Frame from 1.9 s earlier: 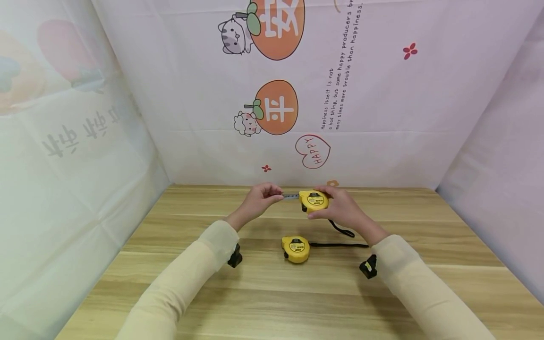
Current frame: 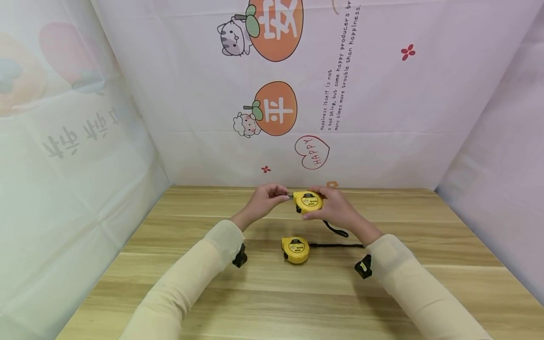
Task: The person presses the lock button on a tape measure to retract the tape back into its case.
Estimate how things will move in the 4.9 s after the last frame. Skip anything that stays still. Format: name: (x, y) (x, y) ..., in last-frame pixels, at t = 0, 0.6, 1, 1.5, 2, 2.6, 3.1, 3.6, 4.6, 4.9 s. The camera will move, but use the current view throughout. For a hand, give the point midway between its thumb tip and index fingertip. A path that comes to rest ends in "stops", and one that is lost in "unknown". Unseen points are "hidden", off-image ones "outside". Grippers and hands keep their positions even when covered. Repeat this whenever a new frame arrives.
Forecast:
yellow tape measure: (309, 201) (305, 201) (305, 201) (306, 202) (305, 202) (304, 201) (303, 202) (300, 205) (297, 208) (297, 208)
left hand: (294, 196) (295, 196) (296, 197) (296, 196) (296, 198) (298, 200) (300, 203) (299, 206) (295, 210) (295, 210)
right hand: (310, 203) (308, 203) (308, 203) (308, 203) (306, 205) (305, 204) (303, 205) (301, 208) stops

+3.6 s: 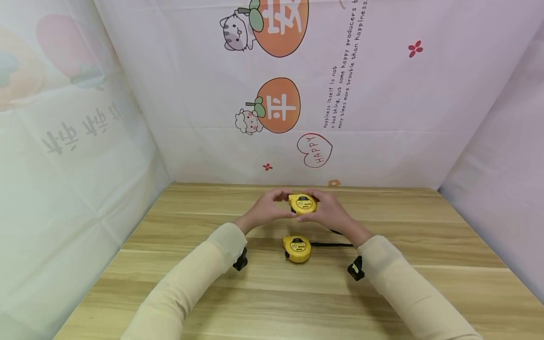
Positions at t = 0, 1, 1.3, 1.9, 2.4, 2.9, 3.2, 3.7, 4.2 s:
yellow tape measure: (303, 204) (299, 207) (299, 207) (297, 209) (296, 213) (295, 215) stops
left hand: (301, 206) (297, 209) (297, 209) (297, 210) (295, 213) (295, 216) stops
right hand: (304, 207) (304, 209) (303, 209) (302, 212) (301, 214) (299, 216) stops

